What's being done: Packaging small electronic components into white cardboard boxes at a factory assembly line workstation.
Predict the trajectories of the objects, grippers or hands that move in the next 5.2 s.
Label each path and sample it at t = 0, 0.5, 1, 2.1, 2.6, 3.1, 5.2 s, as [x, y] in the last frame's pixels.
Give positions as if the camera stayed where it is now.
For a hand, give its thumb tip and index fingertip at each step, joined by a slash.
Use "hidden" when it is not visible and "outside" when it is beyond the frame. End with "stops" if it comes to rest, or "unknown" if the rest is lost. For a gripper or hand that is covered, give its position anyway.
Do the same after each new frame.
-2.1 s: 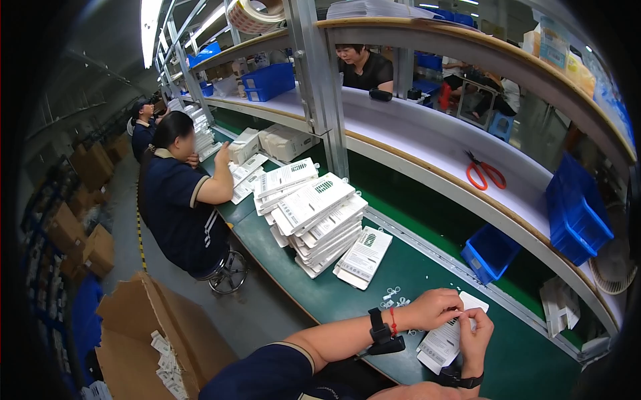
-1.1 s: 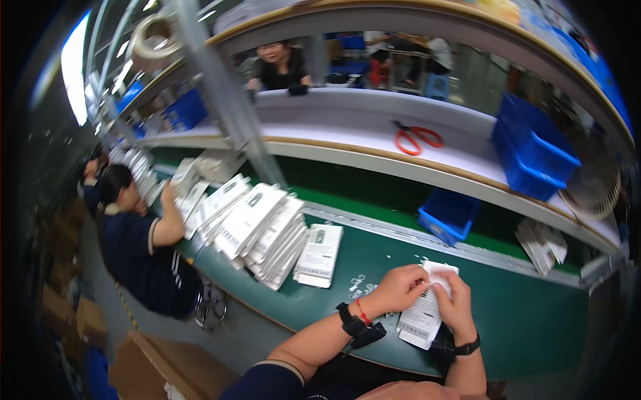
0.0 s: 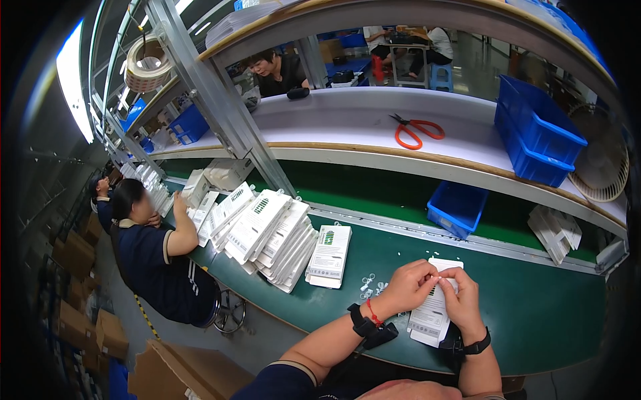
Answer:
flat white box with green logo: [434, 303] [433, 303] [426, 308] [426, 312] [421, 313] [427, 322] [420, 289]
left hand: [437, 280]/[435, 277] [433, 278]/[431, 276] [428, 279]/[427, 278] [428, 277]/[427, 278] [430, 276]/[427, 279] [439, 288]/[437, 287] [402, 267]/[445, 264]
right hand: [442, 280]/[441, 277] [442, 285]/[467, 244] [435, 289]/[441, 266] [433, 290]/[430, 274] [433, 294]/[431, 277] [443, 286]/[444, 280] [425, 305]/[421, 311]

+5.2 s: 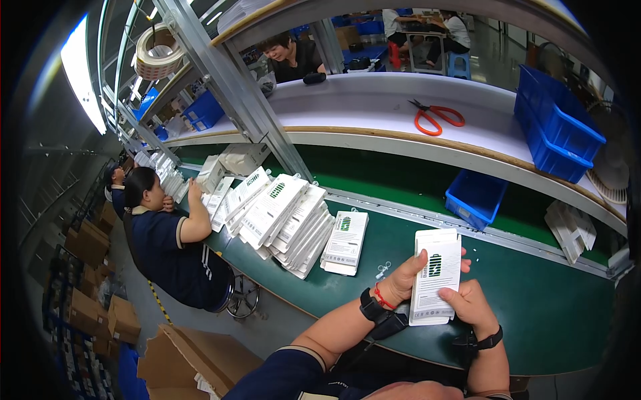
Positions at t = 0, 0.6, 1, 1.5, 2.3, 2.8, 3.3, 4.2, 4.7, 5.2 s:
flat white box with green logo: [436, 276] [452, 259] [458, 275] [470, 263] [435, 259] [433, 262] [430, 269] [443, 258] [445, 253] [346, 228]
left hand: [419, 252]/[462, 252] [444, 249]/[454, 265] [457, 269]/[462, 284] [450, 266]/[450, 275] [452, 278]/[446, 229] [452, 280]/[450, 232] [452, 287]/[466, 249] [442, 278]/[444, 229] [449, 270]/[437, 225] [356, 246]/[339, 220]
right hand: [440, 293]/[435, 299] [457, 272]/[446, 275] [480, 259]/[465, 268] [512, 248]/[495, 254] [468, 261]/[457, 257] [462, 265]/[458, 244] [460, 267]/[461, 264] [474, 259]/[471, 245] [462, 266]/[479, 234] [467, 252]/[471, 235]

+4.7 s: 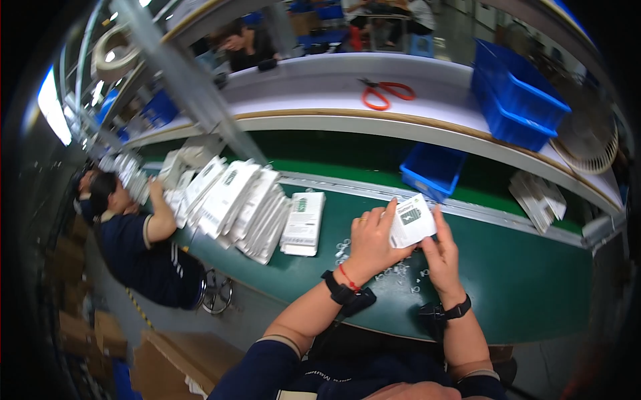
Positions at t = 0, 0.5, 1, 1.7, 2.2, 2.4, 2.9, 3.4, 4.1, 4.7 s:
flat white box with green logo: [403, 228] [304, 213] [300, 223] stops
bundle of flat white boxes: [537, 200] [537, 200] [537, 200] [537, 200] [537, 200] [537, 200] [526, 196] [522, 215] [510, 279] [495, 281]
left hand: [410, 246]/[393, 201] [316, 229]/[296, 205] [322, 272]/[308, 264] [349, 324]/[340, 305] [354, 336]/[342, 311] [356, 334]/[342, 321] [362, 338]/[344, 334] [374, 361]/[368, 344] [508, 283]/[515, 262] [513, 288]/[518, 268]
right hand: [422, 240]/[437, 208] [427, 226]/[431, 210] [435, 211]/[437, 218] [434, 201]/[432, 214] [513, 198]/[521, 193] [542, 186]/[551, 187] [534, 191]/[543, 183] [528, 217]/[540, 212] [526, 258]/[531, 251] [517, 274]/[520, 274]

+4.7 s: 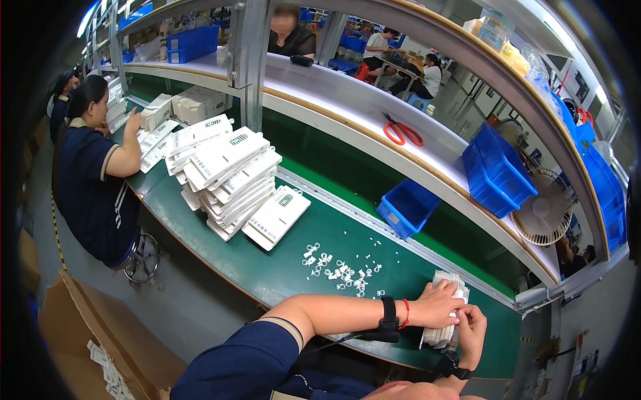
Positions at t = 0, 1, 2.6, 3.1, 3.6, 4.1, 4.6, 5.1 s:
bundle of flat white boxes: [445, 311] [439, 311] [435, 311] [434, 311] [438, 308] [430, 310] stops
white paper band: hidden hidden hidden hidden [435, 323] [437, 348] [445, 395] hidden
left hand: [455, 323]/[460, 309] [452, 316]/[448, 314] [451, 318]/[453, 288] [445, 312]/[448, 269] [437, 325]/[443, 277] [420, 321]/[439, 276] [421, 319]/[442, 275] [421, 324]/[441, 281]
right hand: [458, 314]/[460, 315] [453, 318]/[455, 320] [457, 328]/[453, 329] [445, 331]/[446, 330] [434, 324]/[437, 324] [475, 362]/[472, 360] outside [435, 380]/[442, 389]

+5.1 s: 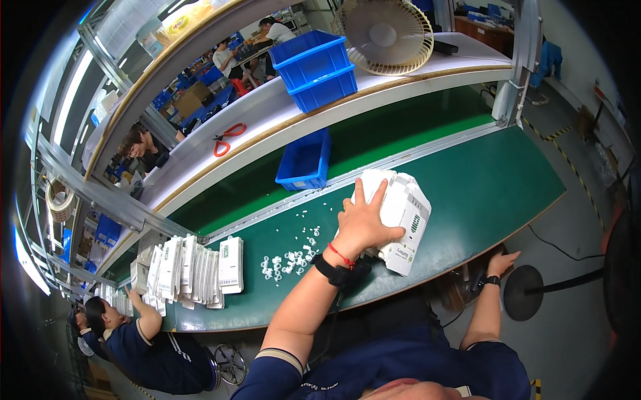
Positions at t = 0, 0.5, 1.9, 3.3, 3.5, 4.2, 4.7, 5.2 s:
bundle of flat white boxes: [393, 220] [403, 228] [403, 227] [403, 226] [408, 228] [403, 228] [400, 224] [412, 198]
left hand: [400, 237]/[384, 184] [397, 231]/[383, 200] [396, 232]/[374, 198] [390, 234]/[374, 199] [390, 234]/[374, 198] [399, 220]/[364, 193] [400, 209]/[379, 193] [409, 227]/[414, 158]
right hand: [503, 250]/[517, 251] [422, 227]/[442, 205] [430, 232]/[447, 186] [435, 235]/[437, 191] [440, 236]/[452, 192] [439, 231]/[436, 203] [418, 238]/[422, 212] [410, 231]/[422, 212]

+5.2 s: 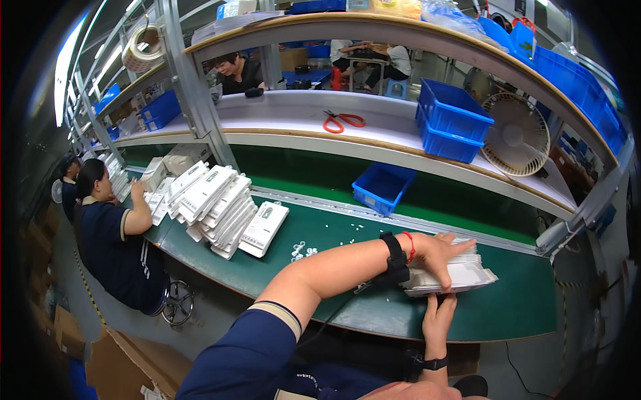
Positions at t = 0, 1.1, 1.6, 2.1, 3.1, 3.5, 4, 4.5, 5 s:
bundle of flat white boxes: [451, 270] [433, 286] [433, 288] [440, 281] [472, 269] [461, 269] stops
left hand: [439, 292]/[471, 240] [428, 305]/[452, 261] [438, 286]/[448, 230] [445, 283]/[462, 234] [363, 269]/[366, 244] stops
right hand: [433, 294]/[449, 286] [426, 315]/[436, 251] [423, 315]/[435, 257] [429, 305]/[444, 253] [455, 270]/[496, 247] [432, 268]/[473, 246] [428, 270]/[457, 249] [437, 271]/[452, 252] [439, 270]/[451, 246]

